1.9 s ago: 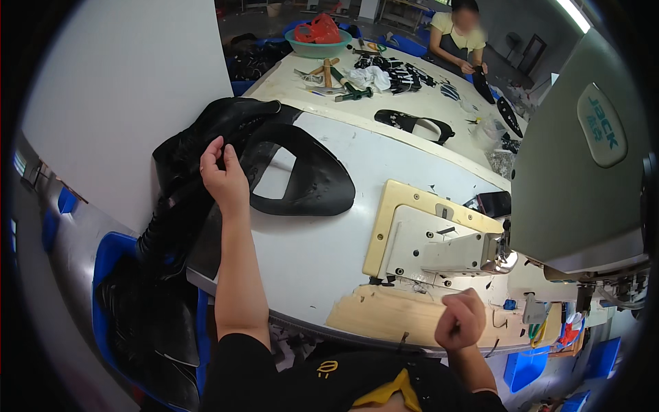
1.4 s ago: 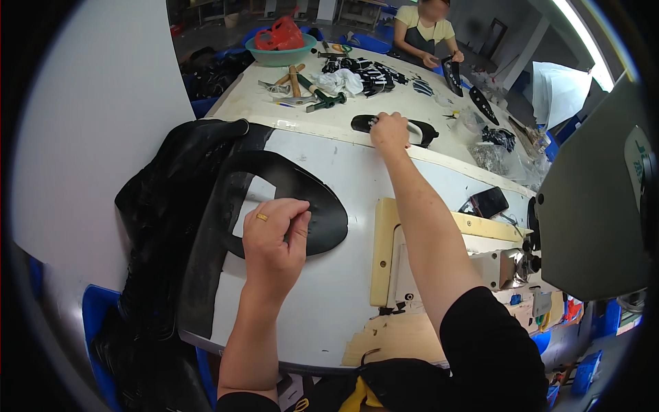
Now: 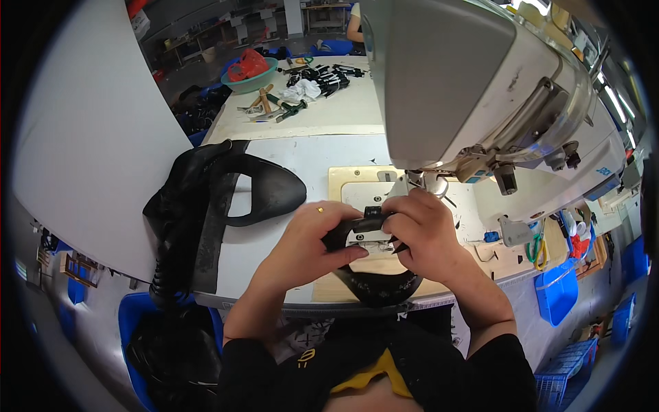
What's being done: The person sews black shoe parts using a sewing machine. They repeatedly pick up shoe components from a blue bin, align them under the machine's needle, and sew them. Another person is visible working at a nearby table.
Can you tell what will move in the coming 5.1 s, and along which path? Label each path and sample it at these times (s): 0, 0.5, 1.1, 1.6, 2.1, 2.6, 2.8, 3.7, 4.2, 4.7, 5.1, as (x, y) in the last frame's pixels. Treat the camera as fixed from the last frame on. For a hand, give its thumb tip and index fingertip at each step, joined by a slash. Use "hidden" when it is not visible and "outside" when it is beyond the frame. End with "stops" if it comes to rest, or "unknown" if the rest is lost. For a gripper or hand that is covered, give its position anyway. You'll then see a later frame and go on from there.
black shoe upper with flower ornaments: (373, 257) (434, 242) (439, 231) (439, 230) (435, 227) (429, 231) (429, 231) (412, 232) (403, 210) (397, 209) (395, 206)
red and black thread snips: hidden (459, 244) (457, 228) (456, 226) (449, 216) (444, 204) (443, 202) (439, 214) (436, 221) stops
left hand: (359, 250)/(359, 212) (395, 231)/(417, 223) (399, 224)/(419, 211) (397, 224)/(417, 216) (395, 215)/(412, 205) (400, 210)/(410, 199) (403, 208)/(409, 198) (384, 157)/(386, 146) (378, 185)/(375, 181) (355, 178)/(355, 179) (373, 182)/(379, 168)
right hand: (397, 237)/(392, 228) (455, 231)/(445, 208) (455, 217)/(438, 195) (454, 207)/(436, 190) (454, 207)/(439, 189) (445, 203)/(437, 189) (442, 199)/(436, 186) (432, 185)/(428, 175) (426, 212)/(423, 187) (420, 206)/(423, 185) (425, 213)/(425, 192)

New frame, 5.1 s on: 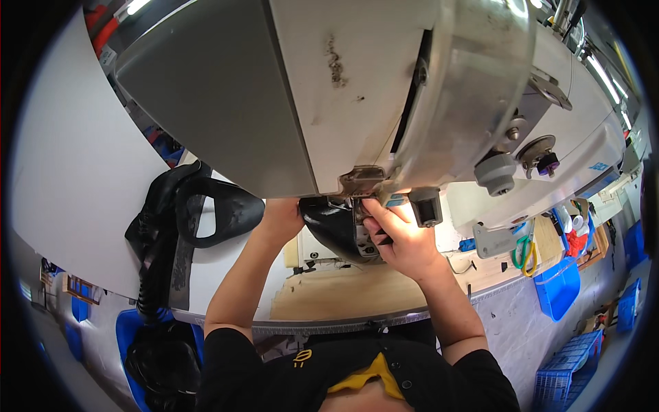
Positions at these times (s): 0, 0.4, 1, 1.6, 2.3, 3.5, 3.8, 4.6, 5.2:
black shoe upper with flower ornaments: (338, 227) (363, 223) (362, 224) (363, 225) (357, 218) (319, 203) (260, 194) (236, 210) (226, 208)
red and black thread snips: (383, 238) hidden hidden (391, 253) (391, 240) hidden hidden (281, 248) (414, 262)
left hand: (319, 200)/(321, 186) (341, 246)/(352, 238) (334, 246)/(354, 236) (339, 244)/(357, 233) (338, 228)/(351, 221) (307, 183)/(307, 176) (232, 201)/(226, 201) (201, 219)/(195, 222) (264, 201)/(244, 185)
right hand: (376, 231)/(371, 209) (561, 215)/(562, 203) (626, 163)/(616, 162) (380, 247)/(376, 219) (392, 235)/(377, 207) (412, 214)/(401, 206) (397, 242)/(387, 231) (276, 255)/(273, 243) (400, 270)/(400, 246)

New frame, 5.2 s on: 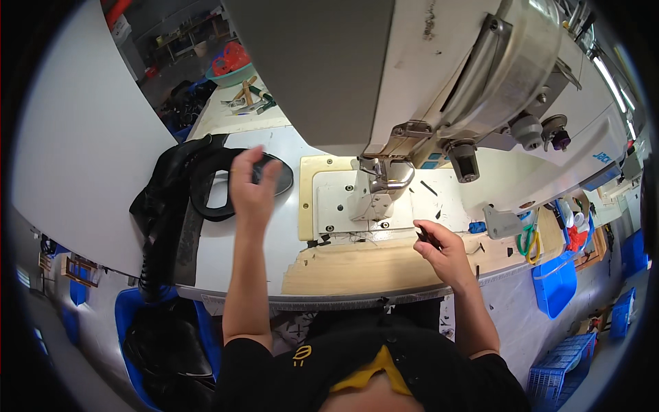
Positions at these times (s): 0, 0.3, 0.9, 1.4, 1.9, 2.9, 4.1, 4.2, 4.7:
black shoe upper with flower ornaments: (343, 98) (343, 98) (343, 98) (343, 98) (361, 103) (452, 194) (366, 302) (367, 298) (402, 229)
red and black thread snips: (427, 238) (394, 219) hidden hidden hidden hidden hidden hidden (431, 234)
left hand: (281, 172)/(260, 156) (361, 203)/(358, 194) (366, 203)/(363, 200) (371, 283)/(371, 261) (388, 251)/(388, 249) (385, 257)/(391, 248) (413, 312)/(409, 246) (406, 306)/(408, 248) (356, 230)/(378, 218)
right hand: (413, 245)/(414, 222) (392, 225)/(387, 211) (383, 206)/(387, 208) (418, 225)/(423, 218) (413, 104)/(408, 97) (524, 187)/(522, 177) (415, 276)/(422, 236) (414, 279)/(421, 237) (433, 227)/(414, 205)

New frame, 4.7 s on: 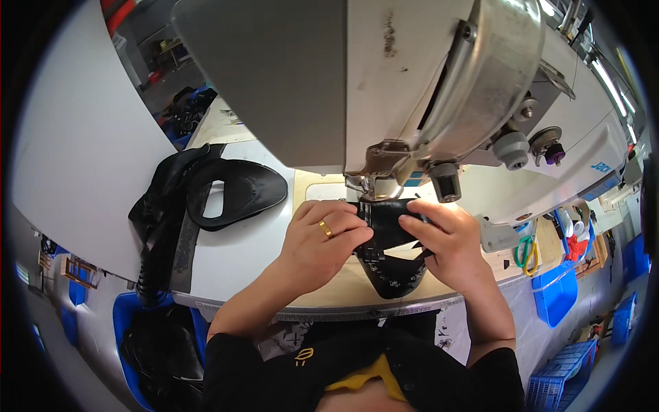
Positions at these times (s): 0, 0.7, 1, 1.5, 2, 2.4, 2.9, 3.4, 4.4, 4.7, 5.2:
black shoe upper with flower ornaments: (389, 245) (393, 233) (395, 234) (394, 239) (393, 238) (391, 238) (390, 240) (381, 234) (354, 216) (351, 214) (357, 218)
red and black thread snips: (422, 249) (419, 236) (417, 234) (413, 227) (412, 208) (410, 202) (410, 199) (405, 206) (394, 221) (394, 219) (392, 258)
left hand: (347, 243)/(368, 233) (350, 224)/(369, 212) (358, 231)/(370, 223) (347, 218)/(363, 212) (359, 214)/(363, 204) (364, 208)/(362, 198) (360, 208)/(360, 197) (342, 159)/(344, 151) (326, 183)/(323, 189) (310, 185)/(309, 197) (336, 203)/(338, 199)
right hand: (425, 242)/(405, 221) (419, 225)/(398, 199) (421, 221)/(398, 194) (421, 218)/(400, 193) (419, 209)/(405, 189) (415, 203)/(403, 185) (413, 199)/(405, 188) (408, 189)/(400, 179) (386, 218)/(382, 202) (386, 219)/(380, 202) (379, 237)/(381, 216)

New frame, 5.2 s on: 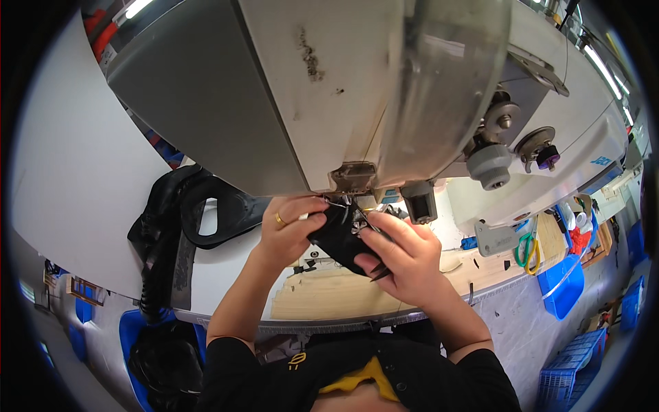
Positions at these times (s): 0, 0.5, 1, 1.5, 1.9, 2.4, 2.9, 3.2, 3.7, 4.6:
black shoe upper with flower ornaments: (342, 233) (363, 224) (365, 225) (366, 224) (363, 223) (360, 215) (357, 208) (340, 204) (316, 198) (320, 318)
red and black thread snips: (380, 272) (395, 255) (393, 254) (391, 252) (389, 251) (390, 241) (392, 233) (393, 219) (400, 242) (408, 269)
left hand: (321, 218)/(322, 214) (341, 250)/(357, 239) (337, 247)/(354, 238) (341, 244)/(356, 238) (348, 244)/(357, 232) (340, 236)/(353, 221) (338, 223)/(349, 216) (330, 210)/(336, 206) (307, 181)/(312, 171) (261, 279)/(272, 279)
right hand: (366, 250)/(365, 230) (396, 246)/(385, 226) (627, 165)/(618, 164) unknown

